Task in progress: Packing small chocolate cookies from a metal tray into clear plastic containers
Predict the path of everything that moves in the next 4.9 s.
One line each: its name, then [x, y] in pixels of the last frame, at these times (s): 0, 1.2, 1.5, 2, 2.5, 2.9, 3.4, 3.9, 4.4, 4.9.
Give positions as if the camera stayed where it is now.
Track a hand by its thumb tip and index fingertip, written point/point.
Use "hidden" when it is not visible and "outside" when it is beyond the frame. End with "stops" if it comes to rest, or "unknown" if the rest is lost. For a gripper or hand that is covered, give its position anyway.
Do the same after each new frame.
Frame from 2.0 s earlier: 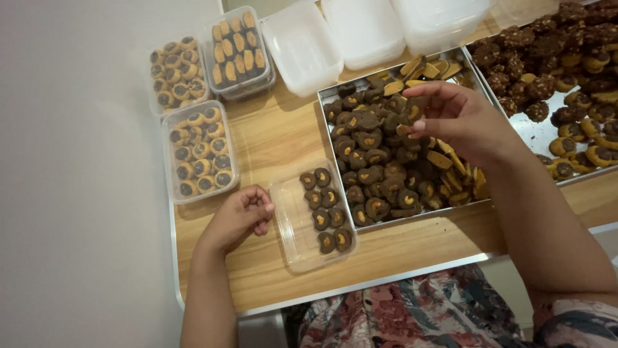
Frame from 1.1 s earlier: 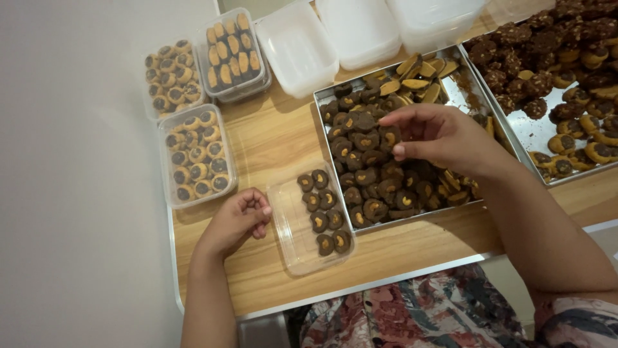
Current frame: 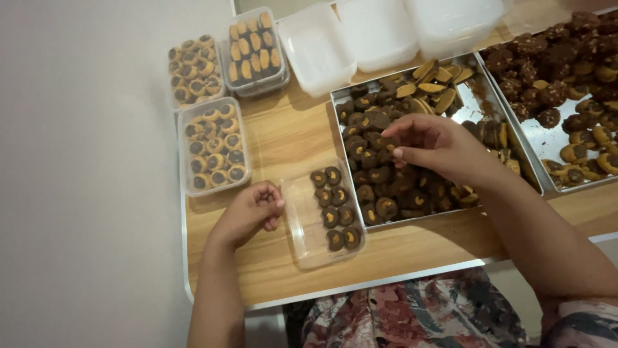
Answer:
round chocolate cookie with cashew: [390, 147] [300, 185] [302, 186] [303, 181] stops
left hand: [285, 205]/[281, 202] [282, 205]/[281, 202] [282, 205]/[280, 201] [281, 204]/[280, 202] [281, 205]/[279, 202] [281, 204]/[280, 200] [285, 204]/[283, 203] [285, 204]/[284, 204] [286, 202]/[282, 215] [286, 204]/[285, 207]
right hand: [396, 156]/[387, 132] [305, 184]/[307, 181] [308, 183]/[312, 181] [319, 184]/[305, 185] [327, 189]/[308, 183] [325, 186]/[308, 182] [324, 185]/[309, 179] [346, 143]/[334, 140] [418, 124]/[398, 119] [426, 130]/[413, 124]

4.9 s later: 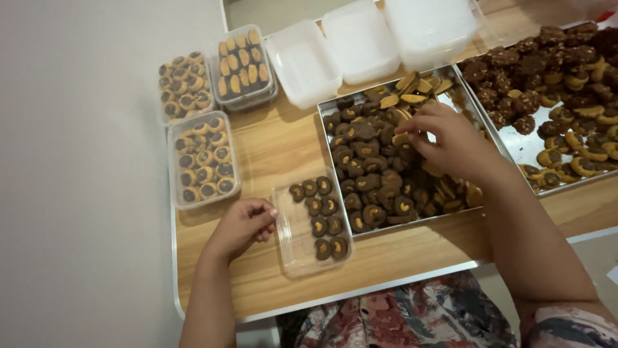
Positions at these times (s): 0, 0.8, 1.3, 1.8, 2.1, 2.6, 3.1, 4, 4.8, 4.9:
right hand: [412, 138]/[400, 133] [415, 134]/[404, 128] [410, 137]/[399, 135] [392, 158]/[381, 155] [395, 170]/[389, 165] [390, 164]/[372, 154] [398, 145]/[382, 129] [408, 141]/[387, 127] [389, 151]/[390, 141] [389, 152]/[389, 143]

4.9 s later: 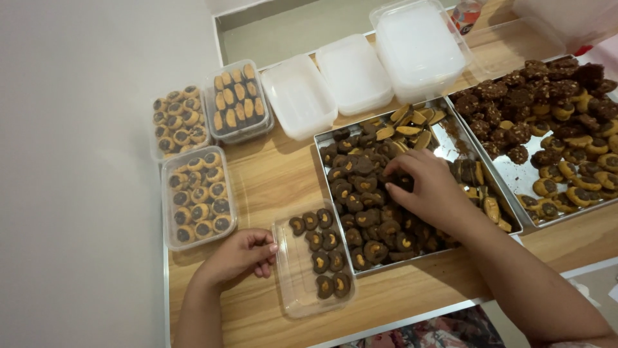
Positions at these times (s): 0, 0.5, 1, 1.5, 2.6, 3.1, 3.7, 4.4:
round chocolate cookie with cashew: hidden [375, 202] [377, 203] [378, 203] [299, 244] stops
right hand: [387, 186]/[386, 177] [388, 214]/[374, 199] [387, 217]/[376, 194] [388, 212]/[380, 196] [297, 249]/[294, 243] [302, 242]/[292, 244] [302, 238]/[298, 245] [386, 172]/[374, 164]

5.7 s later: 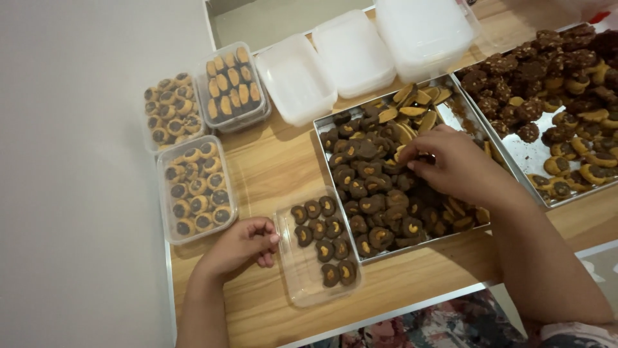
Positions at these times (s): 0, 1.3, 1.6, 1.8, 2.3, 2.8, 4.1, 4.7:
round chocolate cookie with cashew: hidden [381, 183] [381, 183] [381, 183] [381, 183] [382, 185] [394, 163] [394, 161]
right hand: [412, 165]/[399, 164] [405, 163]/[402, 152] [405, 156]/[405, 151] [390, 184]/[392, 172] [385, 195]/[387, 178] [390, 201]/[391, 182] [390, 176]/[406, 153] [389, 174]/[405, 152]

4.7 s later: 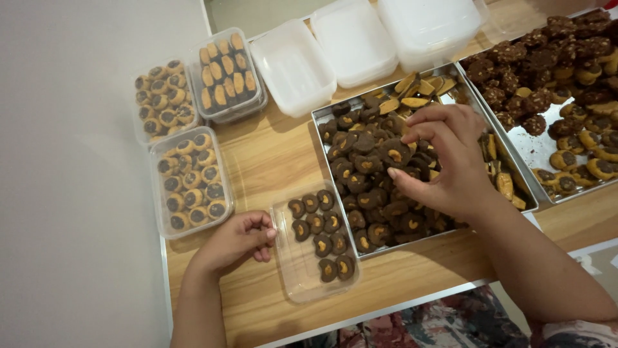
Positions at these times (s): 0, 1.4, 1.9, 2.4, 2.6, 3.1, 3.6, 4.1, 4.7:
round chocolate cookie with cashew: [395, 154] [342, 213] [310, 249] [305, 249] stops
right hand: [390, 167]/[407, 144] [347, 230]/[342, 206] [319, 262]/[312, 242] [313, 263]/[313, 242] [308, 269]/[301, 243] [306, 263]/[305, 247] [346, 197]/[354, 187] [419, 149]/[409, 147] [428, 142]/[414, 138]

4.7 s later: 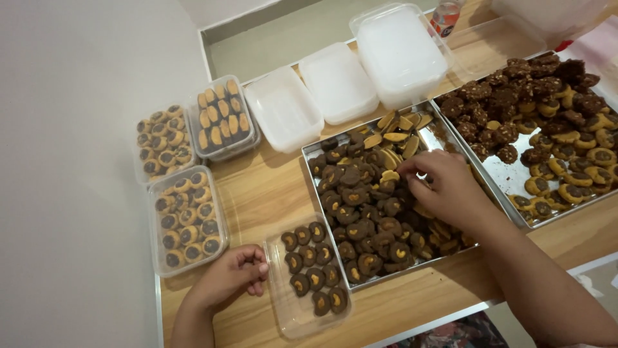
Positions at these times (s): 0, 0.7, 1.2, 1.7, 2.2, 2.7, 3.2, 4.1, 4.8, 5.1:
right hand: [410, 177]/[397, 173] [406, 204]/[375, 195] [390, 218]/[369, 197] [389, 194]/[381, 170] [394, 186]/[384, 167] [396, 188]/[383, 175] [378, 231]/[362, 204] [371, 228]/[365, 205] [368, 251]/[367, 235] [372, 251]/[356, 245]

